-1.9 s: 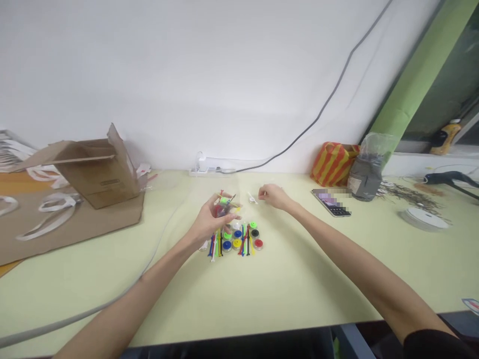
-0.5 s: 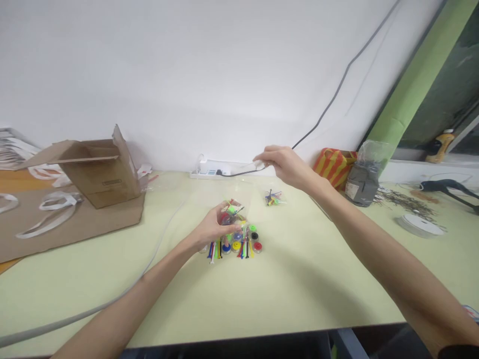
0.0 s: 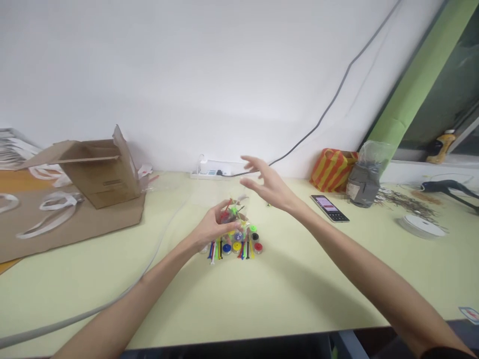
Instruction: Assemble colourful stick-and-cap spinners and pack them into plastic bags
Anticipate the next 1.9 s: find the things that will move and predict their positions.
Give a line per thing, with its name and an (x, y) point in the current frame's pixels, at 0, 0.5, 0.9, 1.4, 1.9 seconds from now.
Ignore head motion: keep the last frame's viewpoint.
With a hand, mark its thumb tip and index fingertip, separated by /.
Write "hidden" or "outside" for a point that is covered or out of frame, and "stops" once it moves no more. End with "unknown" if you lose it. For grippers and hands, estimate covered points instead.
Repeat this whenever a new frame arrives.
clear plastic bag of spinners: (234, 212) (243, 225) (245, 223) (250, 235) (244, 242)
assembled white spinner: (258, 182) (255, 203) hidden hidden hidden
left hand: (243, 223)/(240, 205) (249, 227)/(250, 213) (253, 234)/(248, 205) (239, 208)/(247, 215) (238, 212)/(226, 222)
right hand: (240, 182)/(239, 162) (259, 187)/(253, 197) (260, 181)/(260, 177) (268, 192)/(267, 203) (263, 209)/(263, 216)

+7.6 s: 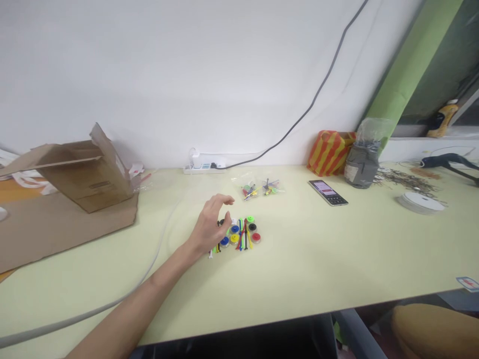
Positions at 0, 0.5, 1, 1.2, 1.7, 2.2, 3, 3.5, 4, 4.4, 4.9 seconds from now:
green round cap: (251, 219) (251, 219) (251, 219) (251, 219) (241, 206) (231, 202) (231, 202) (230, 202) (241, 208) (243, 211) (241, 207)
green arrow stick: (242, 233) (242, 233) (242, 233) (242, 233) (242, 233) hidden hidden hidden (248, 209) (248, 211) (245, 207)

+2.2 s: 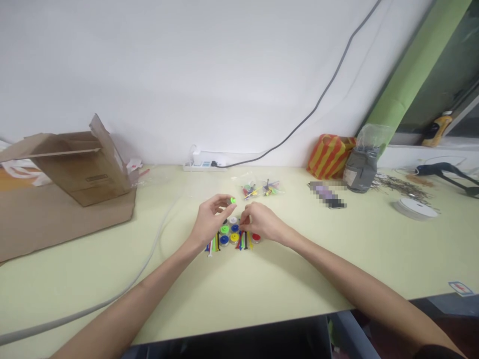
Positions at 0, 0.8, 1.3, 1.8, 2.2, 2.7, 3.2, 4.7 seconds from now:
green round cap: (233, 200) (232, 200) (231, 201) (242, 207) (244, 211) (243, 206) (267, 208) hidden
green arrow stick: hidden hidden hidden (250, 208) (250, 210) (247, 206) (266, 207) hidden
black round cap: (253, 226) (253, 226) (253, 226) (253, 226) (253, 226) (253, 226) (253, 226) (237, 203)
left hand: (237, 205)/(234, 201) (236, 206)/(234, 201) (236, 205)/(232, 199) (246, 214)/(243, 208) (247, 217)/(246, 213) (247, 215)/(247, 209) (231, 210)/(241, 201) (242, 207)/(237, 201)
right hand: (242, 229)/(241, 229) (243, 229)/(242, 230) (248, 207)/(245, 212) (250, 201)/(251, 207) (248, 207)/(253, 206) (245, 204)/(246, 208) (256, 213)/(254, 208) (251, 225)/(249, 229)

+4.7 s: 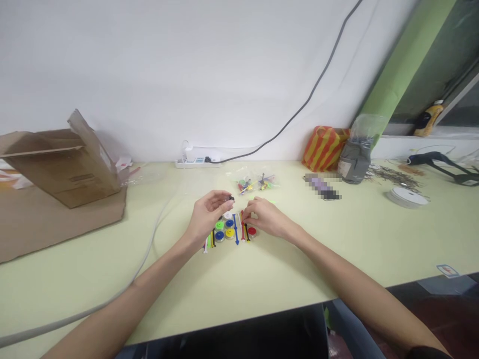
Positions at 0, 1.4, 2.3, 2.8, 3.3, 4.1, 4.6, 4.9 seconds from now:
black round cap: (231, 198) (238, 206) (238, 204) (267, 206) hidden hidden hidden hidden
black arrow stick: (247, 230) (243, 197) (235, 200) (259, 206) (254, 208) (254, 208) (254, 208) hidden
red round cap: (252, 231) (252, 231) (252, 231) (252, 231) (254, 231) (233, 204) (232, 202) (240, 205)
red arrow stick: (242, 228) (242, 228) (242, 228) (242, 228) (242, 228) (241, 225) (243, 198) (237, 196)
left hand: (236, 203)/(232, 197) (242, 211)/(241, 203) (242, 210)/(239, 205) (226, 200)/(227, 191) (233, 204)/(236, 200) (238, 205)/(234, 200) (237, 204)/(233, 202) (241, 207)/(240, 204)
right hand: (247, 220)/(244, 224) (247, 194)/(250, 198) (239, 204)/(242, 204) (258, 209)/(256, 206) (255, 232)/(254, 236) (241, 222)/(240, 224) (250, 197)/(252, 198) (243, 200)/(245, 201)

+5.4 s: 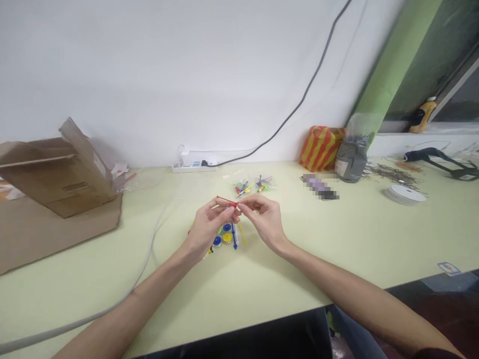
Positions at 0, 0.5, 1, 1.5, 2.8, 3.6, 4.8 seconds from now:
red round cap: (234, 206) (234, 211) (247, 205) hidden hidden hidden (267, 220)
red arrow stick: (230, 202) (230, 203) (242, 201) (252, 217) (278, 216) stops
white round cap: (225, 220) (225, 220) (225, 220) hidden (231, 215) (232, 216) (269, 233)
white arrow stick: (235, 233) (235, 233) (235, 233) (235, 233) (226, 209) (226, 213) (263, 235)
left hand: (235, 210)/(235, 209) (234, 211)/(231, 212) (226, 205)/(228, 195) (229, 220)/(230, 220) (239, 218)/(240, 217) (241, 221)/(241, 217) (231, 224)/(229, 227)
right hand: (239, 204)/(238, 206) (239, 213)/(233, 214) (249, 208)/(248, 210) (256, 218)/(252, 218) (235, 209)/(241, 211) (234, 210)/(243, 209) (270, 234)/(269, 234)

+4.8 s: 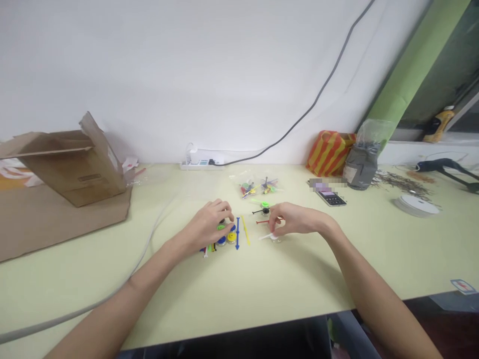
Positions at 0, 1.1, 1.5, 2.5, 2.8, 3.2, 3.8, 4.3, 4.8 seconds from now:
blue round cap: (232, 228) (224, 200) (236, 211) (236, 214) (238, 211) (239, 214) (237, 213) (270, 230) (274, 247)
blue arrow stick: (237, 233) (234, 223) (232, 211) (232, 213) (235, 212) (236, 216) (234, 211) (265, 227) (273, 245)
left hand: (235, 223)/(233, 226) (232, 204)/(229, 199) (244, 218)/(242, 212) (245, 220)/(243, 216) (242, 215)/(244, 212) (241, 219)/(247, 214) (239, 215)/(236, 206) (231, 212)/(237, 201) (230, 228)/(230, 229)
right hand: (274, 236)/(273, 236) (242, 215)/(239, 225) (239, 207)/(243, 210) (238, 214)/(244, 215) (246, 202)/(248, 210) (247, 206)/(242, 211) (244, 217)/(235, 205) (269, 229)/(268, 231) (252, 227)/(249, 231)

